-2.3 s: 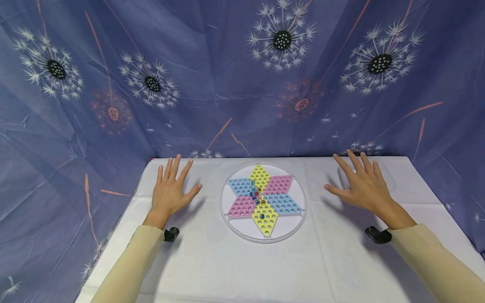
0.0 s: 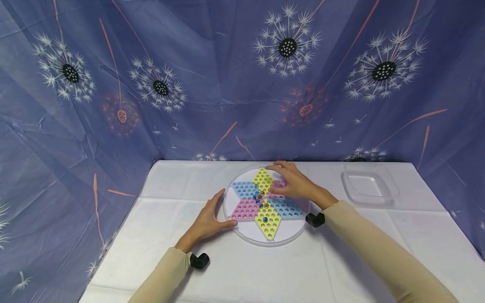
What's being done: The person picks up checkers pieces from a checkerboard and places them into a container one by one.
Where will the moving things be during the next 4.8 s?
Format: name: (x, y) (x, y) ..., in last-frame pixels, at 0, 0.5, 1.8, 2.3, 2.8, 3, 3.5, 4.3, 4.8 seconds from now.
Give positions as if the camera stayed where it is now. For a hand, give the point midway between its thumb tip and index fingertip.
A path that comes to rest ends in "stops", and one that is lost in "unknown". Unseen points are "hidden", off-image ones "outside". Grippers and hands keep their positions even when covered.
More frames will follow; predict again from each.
dark amber glass marble: (262, 194) (262, 194) (262, 193) (262, 192) (264, 186) (265, 183) (266, 181) (278, 177) (299, 170)
right hand: (272, 180) (267, 188) (266, 195) (266, 195) (268, 189) (269, 187) (270, 184) (284, 180) (304, 173)

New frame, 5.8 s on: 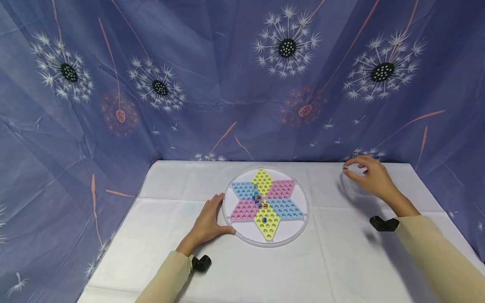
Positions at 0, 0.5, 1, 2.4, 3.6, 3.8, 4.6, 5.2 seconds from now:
dark amber glass marble: (346, 167) (357, 171) (356, 177) (352, 185) stops
right hand: (349, 169) (361, 173) (359, 178) (359, 176) (352, 168) (349, 167) (334, 166) (313, 169)

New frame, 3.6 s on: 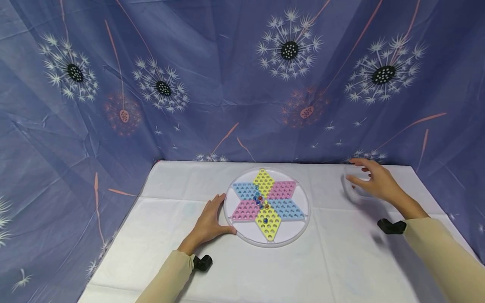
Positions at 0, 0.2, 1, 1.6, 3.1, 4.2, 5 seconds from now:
right hand: (353, 169) (350, 169) (335, 167) (314, 170) (273, 195) (270, 207) (270, 207)

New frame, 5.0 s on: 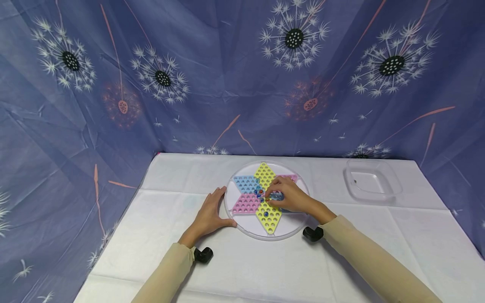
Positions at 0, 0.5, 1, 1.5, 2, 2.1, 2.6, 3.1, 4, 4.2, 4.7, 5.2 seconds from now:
orange glass marble: (268, 199) (267, 199) (268, 193) (266, 184) (266, 181) (266, 181) (268, 180) (284, 177) (332, 166) (344, 168) (361, 170) (363, 174)
right hand: (271, 202) (272, 202) (273, 196) (271, 187) (271, 184) (271, 184) (273, 183) (289, 179) (336, 169) (347, 170) (365, 172) (367, 175)

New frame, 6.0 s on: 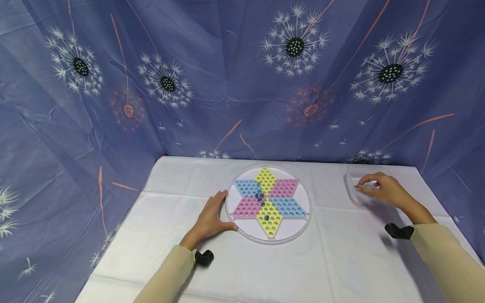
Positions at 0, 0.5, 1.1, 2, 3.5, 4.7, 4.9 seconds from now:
orange glass marble: (360, 186) hidden hidden hidden hidden (370, 197) (370, 197)
right hand: (363, 189) (362, 188) (363, 186) (358, 171) (311, 161) (266, 177) (263, 181)

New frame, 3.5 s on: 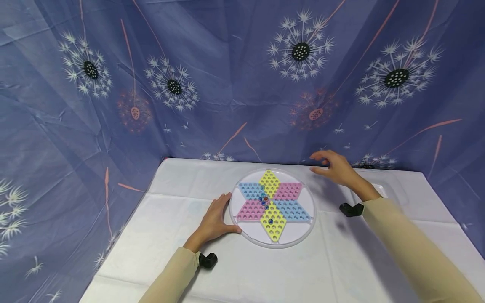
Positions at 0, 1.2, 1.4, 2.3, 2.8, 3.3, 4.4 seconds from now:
light blue glass marble: (262, 189) (262, 189) (262, 189) (262, 187) (263, 187) (263, 187) (263, 177)
right hand: (316, 164) (270, 180) (267, 184) (266, 188) (266, 188) (268, 188) (267, 179)

